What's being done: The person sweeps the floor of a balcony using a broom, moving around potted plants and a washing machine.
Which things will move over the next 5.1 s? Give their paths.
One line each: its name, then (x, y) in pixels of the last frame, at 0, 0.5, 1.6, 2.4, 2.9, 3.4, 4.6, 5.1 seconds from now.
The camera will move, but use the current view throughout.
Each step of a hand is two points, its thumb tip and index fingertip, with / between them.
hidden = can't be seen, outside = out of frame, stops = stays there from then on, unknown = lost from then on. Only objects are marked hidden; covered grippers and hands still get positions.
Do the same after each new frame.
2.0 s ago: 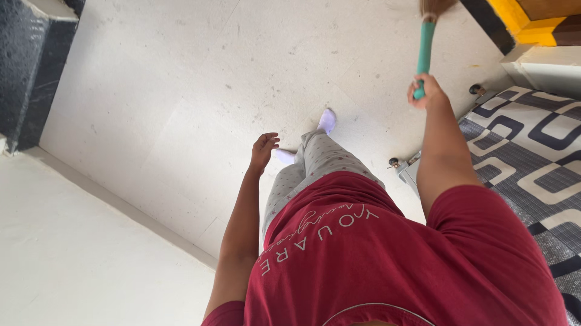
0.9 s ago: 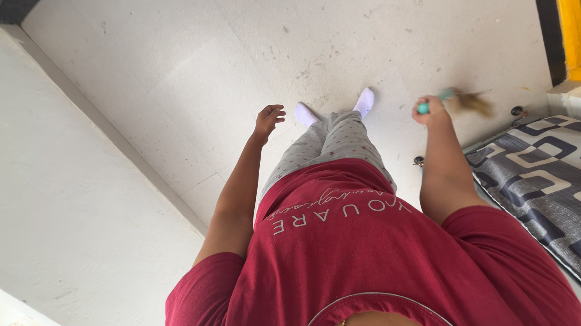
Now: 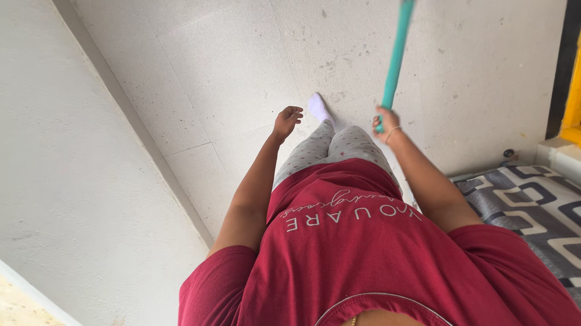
grass broom with teal handle: (404, 18) (284, 31) outside outside outside outside outside outside
left hand: (297, 113)/(301, 110) (293, 109)/(297, 106) (394, 11)/(395, 9) (399, 16)/(400, 14) outside outside outside outside
right hand: (375, 107)/(377, 109) (306, 107)/(309, 107) outside outside outside outside outside outside

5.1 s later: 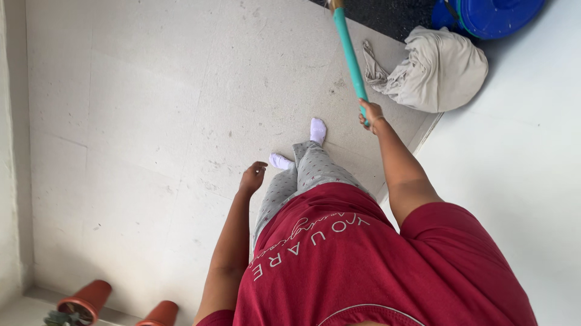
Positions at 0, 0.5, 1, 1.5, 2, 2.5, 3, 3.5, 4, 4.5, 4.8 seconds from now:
grass broom with teal handle: (340, 20) (326, 73) (253, 121) (277, 166) (261, 92) (258, 167) (297, 121) (298, 114) (355, 75) (325, 38) (254, 97)
left hand: (264, 167)/(266, 163) (257, 164)/(260, 158) (248, 190)/(250, 184) (254, 198)/(254, 192) (244, 213)/(246, 206) (262, 203)/(263, 195) (282, 222)/(283, 214) (285, 170)/(286, 162) (291, 187)/(290, 179) (278, 189)/(277, 181) (251, 226)/(250, 218)
right hand: (358, 98)/(358, 108) (323, 121)/(328, 127) (352, 158)/(357, 144) (321, 141)/(314, 134) (301, 122)/(307, 117) (321, 167)/(316, 150) (349, 137)/(351, 123) (386, 124)/(377, 104) (424, 84)/(429, 70) (420, 109)/(428, 105) (353, 142)/(367, 128)

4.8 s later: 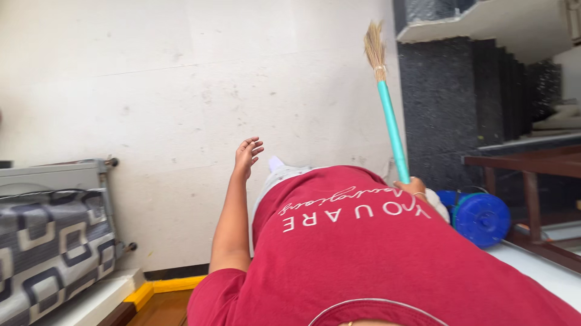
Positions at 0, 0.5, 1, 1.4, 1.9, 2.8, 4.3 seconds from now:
grass broom with teal handle: (383, 91) (258, 89) (227, 110) (242, 30) outside outside outside
left hand: (254, 143)/(258, 139) (225, 120)/(229, 117) (199, 106)/(203, 103) (152, 56)/(157, 54) (149, 8)/(156, 9) outside outside
right hand: (389, 181)/(401, 184) (324, 144)/(340, 141) (264, 102)/(266, 94) (277, 56)/(286, 53) (309, 30)/(308, 40) outside outside

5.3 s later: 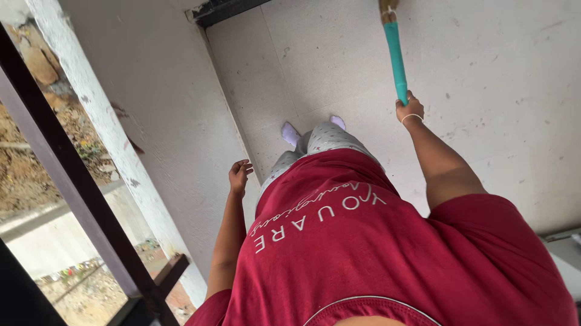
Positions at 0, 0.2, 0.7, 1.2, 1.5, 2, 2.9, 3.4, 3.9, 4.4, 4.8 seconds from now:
grass broom with teal handle: (392, 33) (332, 54) (325, 101) (406, 34) (350, 114) (435, 78) outside (475, 16) outside outside (514, 39)
left hand: (246, 162)/(249, 159) (253, 143)/(256, 140) (268, 133)/(273, 131) (318, 102)/(322, 100) (331, 99)/(334, 99) (313, 67)/(316, 69) outside outside outside outside outside
right hand: (395, 97)/(407, 86) (367, 129)/(373, 113) (365, 139)/(366, 130) (419, 119)/(429, 110) (398, 162)/(406, 165) (445, 132)/(455, 140) (353, 18)/(343, 23) (405, 71)/(394, 75) (393, 35)/(385, 43) outside/(437, 15) (473, 50)/(460, 60)

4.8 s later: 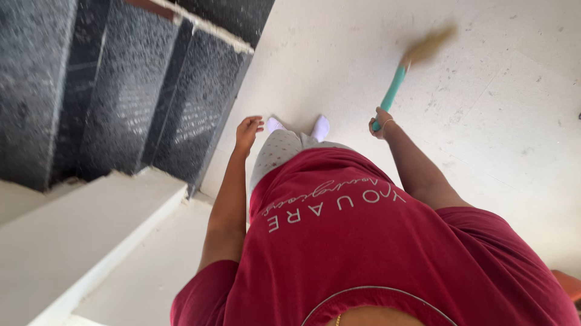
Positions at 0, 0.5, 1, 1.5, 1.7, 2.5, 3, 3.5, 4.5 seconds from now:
grass broom with teal handle: (400, 72) outside outside outside outside outside outside outside outside
left hand: (257, 118)/(262, 115) (213, 91)/(220, 86) (207, 42)/(212, 42) (237, 33)/(240, 30) (267, 21)/(267, 21) (310, 28)/(305, 28) (332, 5)/(327, 7) outside outside
right hand: (377, 105)/(374, 113) (301, 57)/(307, 60) outside outside outside outside outside outside outside

